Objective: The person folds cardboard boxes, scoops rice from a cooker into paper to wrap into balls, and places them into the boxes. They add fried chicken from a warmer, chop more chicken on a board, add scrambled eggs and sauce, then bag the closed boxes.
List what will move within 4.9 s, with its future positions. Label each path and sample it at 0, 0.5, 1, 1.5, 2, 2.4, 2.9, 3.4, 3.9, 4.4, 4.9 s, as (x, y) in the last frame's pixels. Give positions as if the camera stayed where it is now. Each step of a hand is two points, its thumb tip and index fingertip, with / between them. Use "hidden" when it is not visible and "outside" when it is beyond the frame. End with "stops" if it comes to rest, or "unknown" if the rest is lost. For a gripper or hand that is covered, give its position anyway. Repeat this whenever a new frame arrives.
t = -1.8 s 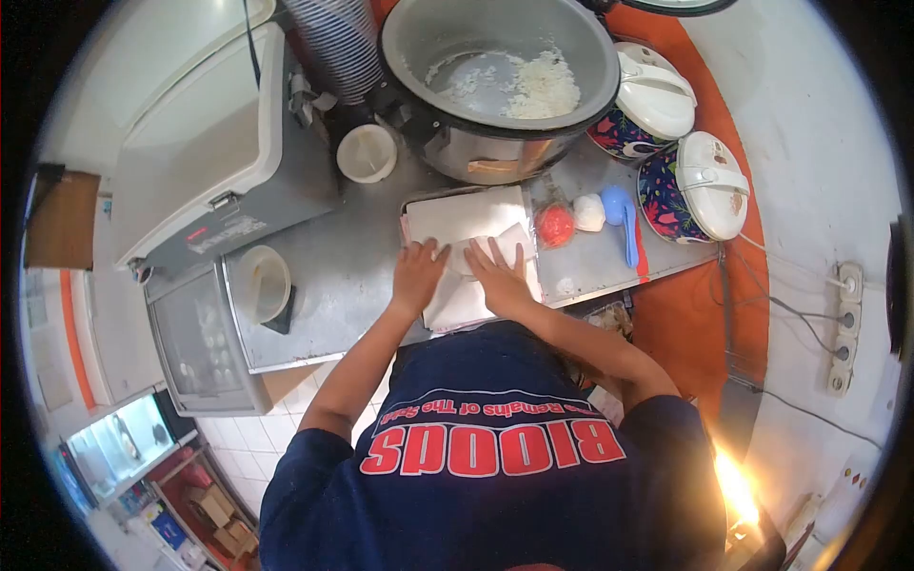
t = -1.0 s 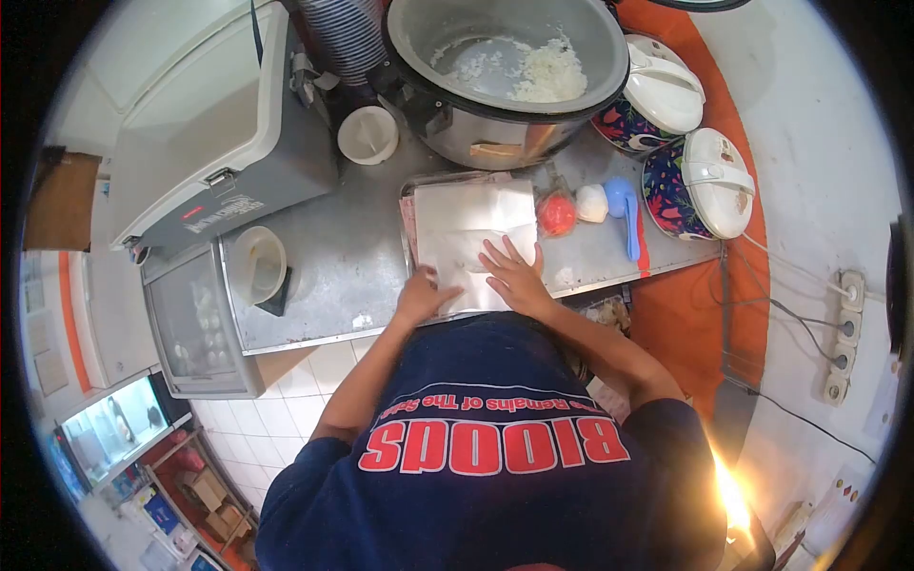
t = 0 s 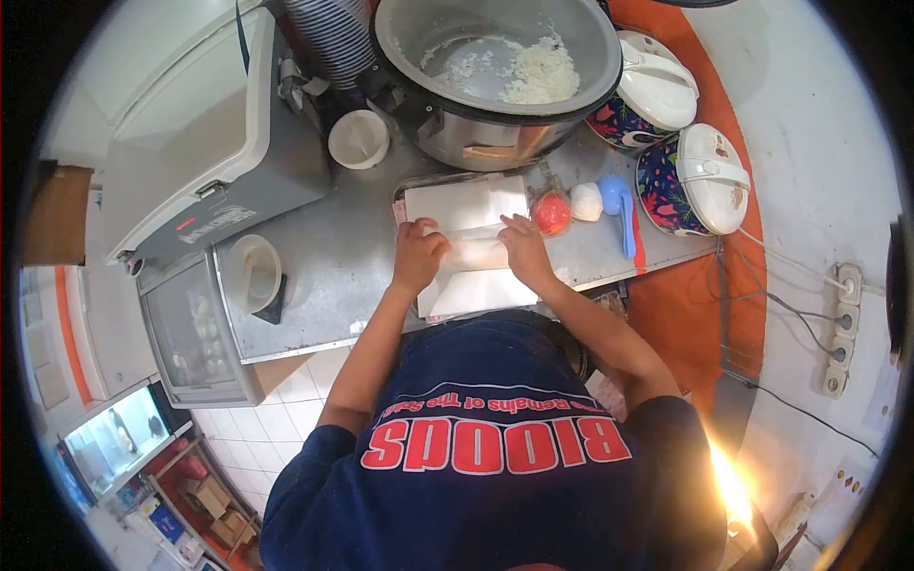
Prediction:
paper-wrapped rice ball: (473, 251) (470, 248) (470, 241) (460, 245) (453, 224) (459, 200) (396, 271) (431, 253) (474, 249) (482, 250) (320, 393)
paper-wrapped rice ball: (586, 201) (586, 201) (586, 201) (586, 201) (586, 201) (586, 201) (586, 201) (586, 201) (586, 201) (584, 196) (475, 317)
large rice cooker lid: outside outside outside outside outside outside outside outside (536, 18) (514, 37) (514, 37)
left hand: (447, 241)/(444, 238) (444, 252)/(444, 239) (437, 249)/(442, 244) (447, 266)/(445, 251) (443, 252)/(442, 230) (462, 243)/(444, 210) (397, 292)/(390, 266) (428, 275)/(423, 249) (471, 271)/(460, 247) (483, 270)/(468, 236) (326, 409)/(315, 381)
right hand: (504, 237)/(501, 230) (496, 247)/(492, 238) (501, 232)/(496, 221) (465, 233)/(481, 229) (443, 238)/(464, 196) (431, 215)/(461, 177) unknown

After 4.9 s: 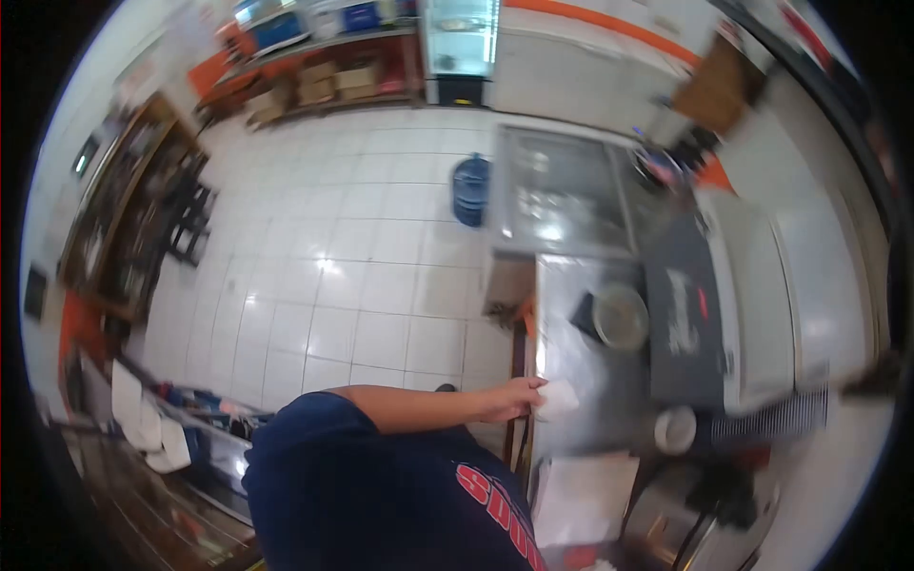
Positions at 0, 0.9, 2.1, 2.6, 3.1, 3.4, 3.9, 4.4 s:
paper-wrapped rice ball: (557, 400) (334, 298) (165, 389) (196, 459) (197, 455) (182, 450) stops
paper-wrapped rice ball: (540, 510) (403, 260) (155, 257) (124, 382) (154, 426) stops
left hand: (542, 400)/(557, 388) (284, 285)/(311, 267) (137, 369)/(143, 382) (164, 437)/(174, 448) (164, 439)/(173, 453) (153, 434)/(153, 442) (181, 346)/(192, 353) (205, 300)/(212, 307)
right hand: (604, 551)/(614, 558) (396, 259)/(403, 238) (146, 262)/(151, 261) (124, 376)/(119, 384) (149, 424)/(148, 430) (124, 400)/(128, 405) (122, 386)/(126, 389) (147, 354)/(153, 356)

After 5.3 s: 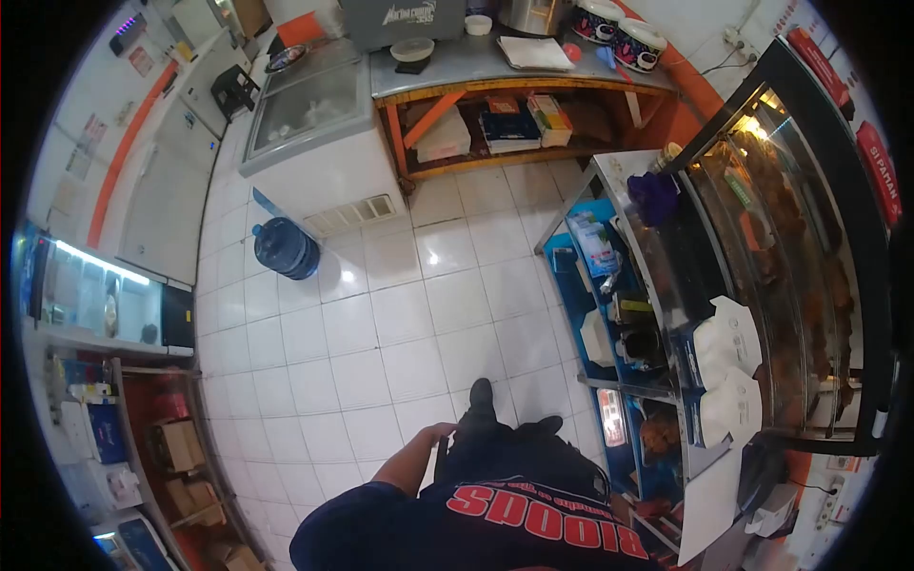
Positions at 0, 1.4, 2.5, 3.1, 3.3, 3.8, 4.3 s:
left hand: (461, 435)/(461, 433) (310, 341)/(311, 338) (255, 197)/(257, 198) (283, 80)/(283, 75) (293, 104)/(296, 101) (415, 200)/(431, 200) (606, 367)/(612, 370)
right hand: (614, 492)/(612, 491) (507, 306)/(510, 308) (339, 44)/(345, 40) (287, 92)/(291, 86) (292, 115)/(300, 102) (409, 235)/(417, 234) (580, 387)/(586, 389)

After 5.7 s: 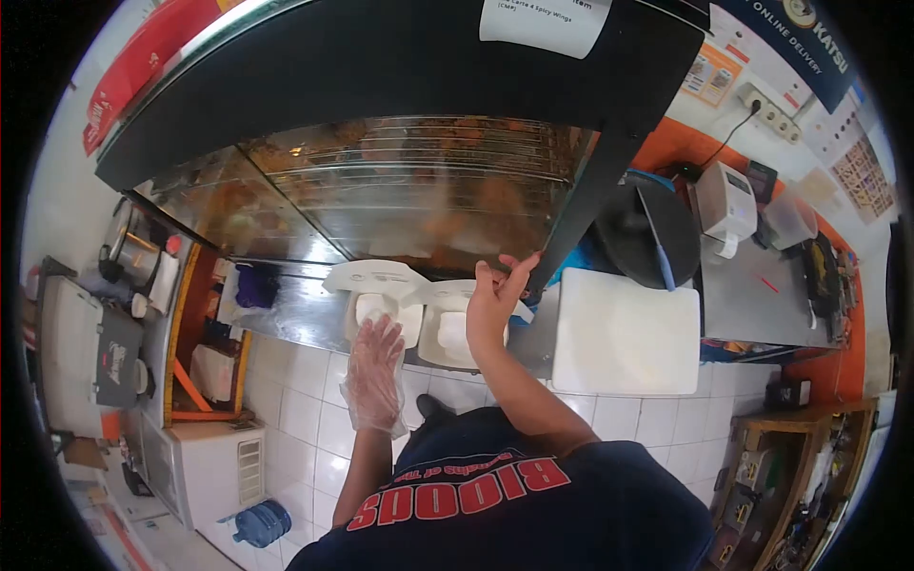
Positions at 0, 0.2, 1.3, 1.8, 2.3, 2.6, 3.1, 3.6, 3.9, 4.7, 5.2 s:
sliding glass warmer door: (436, 193) (433, 192) (222, 217) stops
left hand: (353, 355)/(368, 317) (339, 353)/(354, 319) (406, 194)/(404, 180) (456, 123)/(458, 111) (478, 105)/(473, 94) (450, 117)/(460, 115) (412, 100)/(402, 89) (419, 202)/(423, 186) (297, 170)/(288, 158) (380, 161)/(356, 132) (397, 120)/(389, 74)
right hand: (479, 268)/(538, 252) (474, 270)/(533, 251) (529, 367)/(525, 347) (553, 374)/(550, 357) (544, 370)/(540, 355) (534, 367)/(530, 353) (542, 367)/(539, 354) (562, 372)/(557, 362) (551, 374)/(548, 363) stops

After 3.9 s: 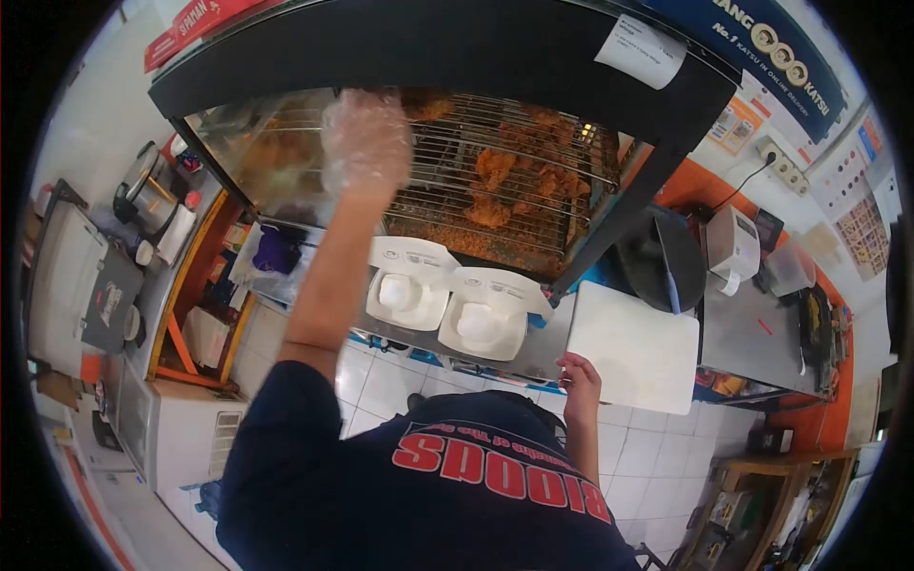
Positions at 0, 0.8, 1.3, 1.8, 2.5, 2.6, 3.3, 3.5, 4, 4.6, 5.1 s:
fried chicken cutlet: hidden (483, 131) hidden hidden (461, 100) (477, 117) (429, 198) (453, 264) (517, 341) (607, 356) (640, 326)
fried chicken cutlet: hidden hidden hidden hidden hidden hidden (381, 199) (404, 269) (476, 336) (584, 356) (622, 327)
left hand: (393, 124)/(385, 113) (477, 133)/(464, 103) (473, 111)/(472, 70) (458, 96)/(465, 62) (423, 108)/(437, 68) (426, 130)/(456, 80) (396, 211)/(359, 204) (423, 281)/(382, 272) (499, 345)/(477, 313) (604, 356)/(593, 341) (636, 335)/(628, 319)
right hand: (570, 366)/(566, 356) (567, 365)/(562, 354) (565, 371)/(560, 360) (573, 382)/(570, 372) (581, 384)/(578, 375) (620, 393)/(622, 387) (670, 403)/(668, 408) (683, 397)/(681, 402) (695, 390)/(693, 395) (669, 402)/(665, 403) (697, 340)/(701, 337)

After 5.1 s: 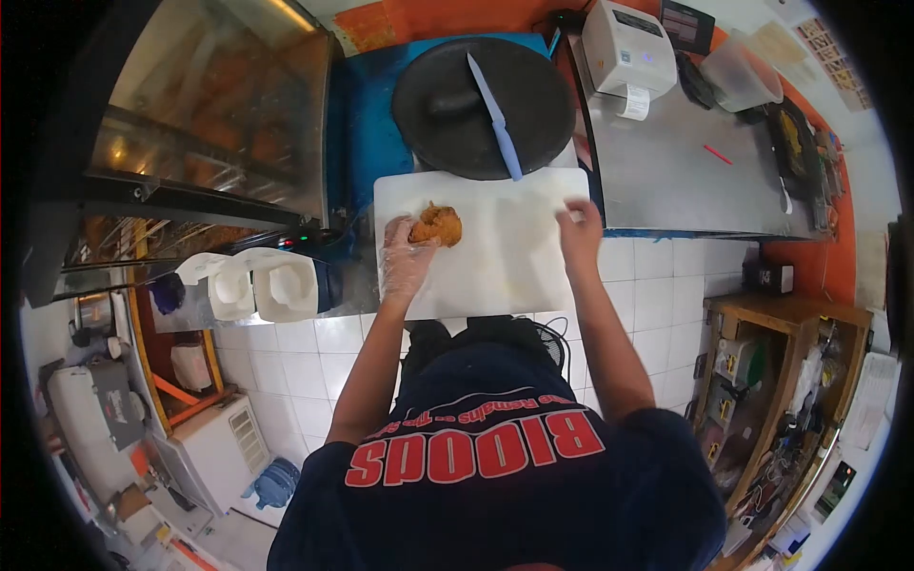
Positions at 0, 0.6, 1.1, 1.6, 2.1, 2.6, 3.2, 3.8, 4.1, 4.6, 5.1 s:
blue kitchen knife: (496, 117) (547, 145) (512, 254) (510, 259) (503, 275) (492, 277) (521, 267) (529, 262) (549, 254) (561, 271) (580, 267)
fried chicken cutlet: (440, 226) (500, 260) (505, 257) (510, 254) stops
left hand: (434, 241)/(417, 224) (472, 286)/(486, 266) (467, 271)/(481, 248) (468, 246)/(490, 224) (463, 256)/(481, 233) (458, 267)/(472, 244) (484, 255)/(510, 234) (498, 241)/(520, 223) (477, 258)/(477, 231) (516, 261)/(479, 233) (526, 251)/(511, 237)
right hand: (556, 215)/(566, 207) (547, 220)/(555, 208) (528, 303)/(529, 314) (523, 299)/(534, 310) (516, 309)/(529, 319) (509, 316)/(521, 326) (531, 310)/(541, 320) (535, 303)/(544, 315) (559, 303)/(562, 314) (570, 316)/(572, 328) (582, 308)/(581, 324)

